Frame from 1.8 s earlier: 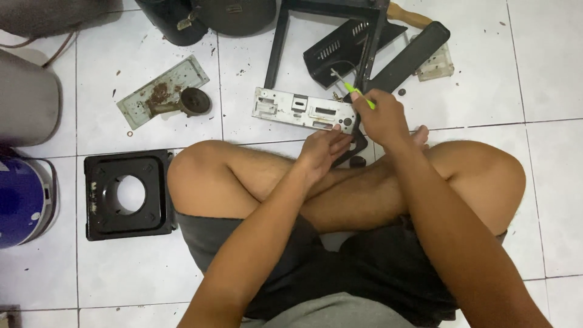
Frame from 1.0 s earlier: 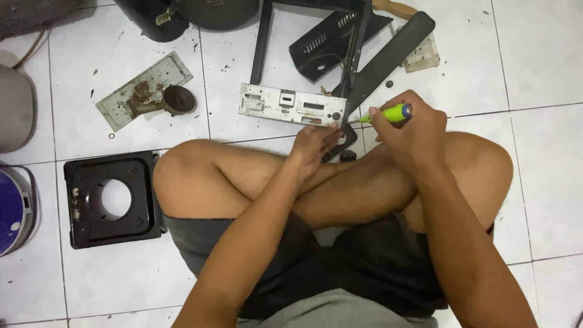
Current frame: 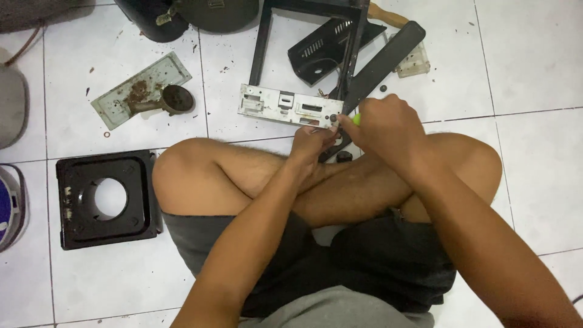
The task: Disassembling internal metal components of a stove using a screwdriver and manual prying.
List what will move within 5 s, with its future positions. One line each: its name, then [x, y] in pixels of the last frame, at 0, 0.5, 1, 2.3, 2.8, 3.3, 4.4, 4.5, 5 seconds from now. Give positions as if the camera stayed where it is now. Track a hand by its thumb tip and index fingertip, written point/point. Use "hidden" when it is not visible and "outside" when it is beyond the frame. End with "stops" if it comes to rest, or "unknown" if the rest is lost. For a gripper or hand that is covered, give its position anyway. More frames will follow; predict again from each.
green-handled screwdriver: [356, 119] [346, 119] hidden hidden hidden hidden [339, 120] [335, 121] [335, 125]
left hand: [335, 128]/[319, 123] [334, 133]/[331, 128] [335, 131]/[334, 131] [332, 131]/[334, 130] [334, 130]/[327, 125] [334, 128]/[326, 124] [333, 128]/[331, 125] stops
right hand: [351, 117]/[370, 127] [349, 123]/[351, 116] [356, 120]/[357, 120] [343, 120]/[339, 104] [341, 121]/[349, 118] [359, 108]/[372, 109] [344, 127]/[350, 128] [344, 132]/[347, 128] [342, 133]/[346, 122]

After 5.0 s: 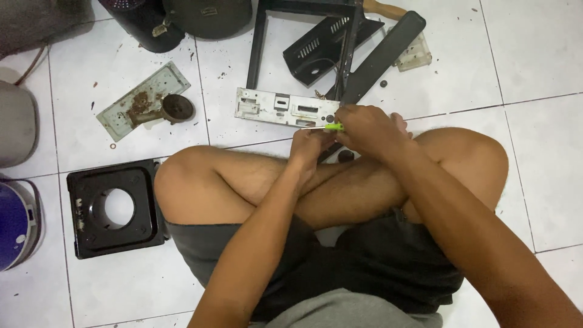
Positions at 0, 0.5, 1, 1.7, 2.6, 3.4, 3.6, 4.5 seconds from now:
green-handled screwdriver: [332, 127] [330, 128] [334, 124] [335, 120] [378, 122] [343, 123] [340, 124] hidden
right hand: [339, 134]/[343, 123] [335, 134]/[340, 123] [340, 133]/[343, 126] [339, 128]/[340, 121] [375, 128]/[377, 120] [349, 120]/[369, 125] [343, 121]/[346, 121] [339, 125]/[334, 113]

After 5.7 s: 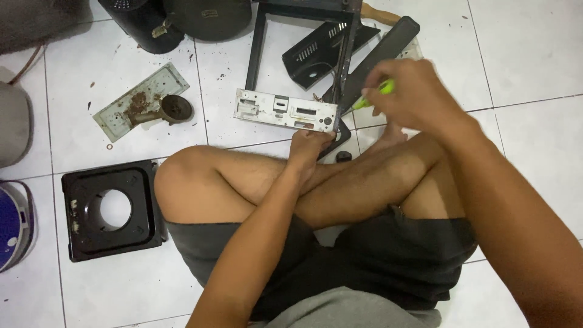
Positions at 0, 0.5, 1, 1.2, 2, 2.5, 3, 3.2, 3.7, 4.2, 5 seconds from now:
green-handled screwdriver: [372, 97] [448, 71] [446, 81] [448, 90] [416, 72] [392, 59] [346, 97] [342, 96] [345, 94] [363, 125] [356, 127]
silver slotted metal bracket: [286, 110] [287, 113] [287, 113] [287, 112] [286, 114] [286, 112] [283, 115] [282, 113] [277, 111] [279, 116] [277, 122]
left hand: [331, 135]/[329, 132] [333, 135]/[333, 133] [337, 130]/[312, 132] [339, 130]/[318, 131] [337, 128]/[315, 132] [317, 123]/[325, 129] [307, 126]/[311, 130] [305, 125]/[309, 128] [297, 122]/[303, 125] [299, 122]/[303, 130] [290, 106]/[269, 128]
right hand: [371, 96]/[372, 94] [459, 64]/[447, 69] [431, 62]/[431, 62] [432, 64]/[426, 71] [428, 59]/[423, 62] [383, 70]/[388, 67] [342, 101]/[345, 114] [345, 102]/[348, 116] [336, 102]/[341, 114] [329, 104]/[342, 105] [331, 105]/[332, 103]

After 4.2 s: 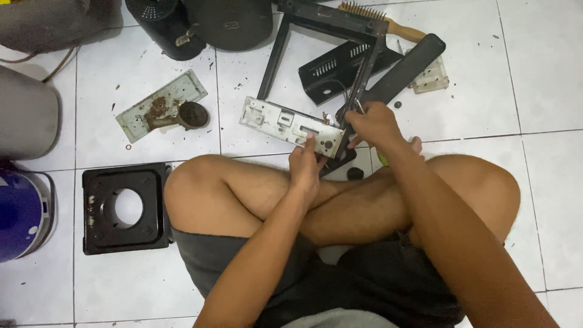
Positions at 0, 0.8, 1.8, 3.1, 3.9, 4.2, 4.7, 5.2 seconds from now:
silver slotted metal bracket: [291, 127] [288, 132] [281, 121] [270, 118] [250, 121] [250, 110] stops
black metal stove frame: [321, 66] [317, 70] [314, 54] [349, 39] [339, 43] [335, 48] [325, 33] [314, 27]
left hand: [311, 134]/[314, 141] [302, 118]/[281, 137] [297, 118]/[276, 124] [273, 115]/[260, 121] [246, 105]/[248, 121] [244, 104]/[247, 112] [256, 113]/[253, 119] [262, 118]/[267, 121]
right hand: [342, 119]/[356, 119] [343, 120]/[345, 117] [349, 124]/[348, 104] [359, 105]/[367, 84] [350, 108]/[360, 92] [350, 108]/[356, 93] [349, 98]/[362, 83] [351, 104]/[362, 77]

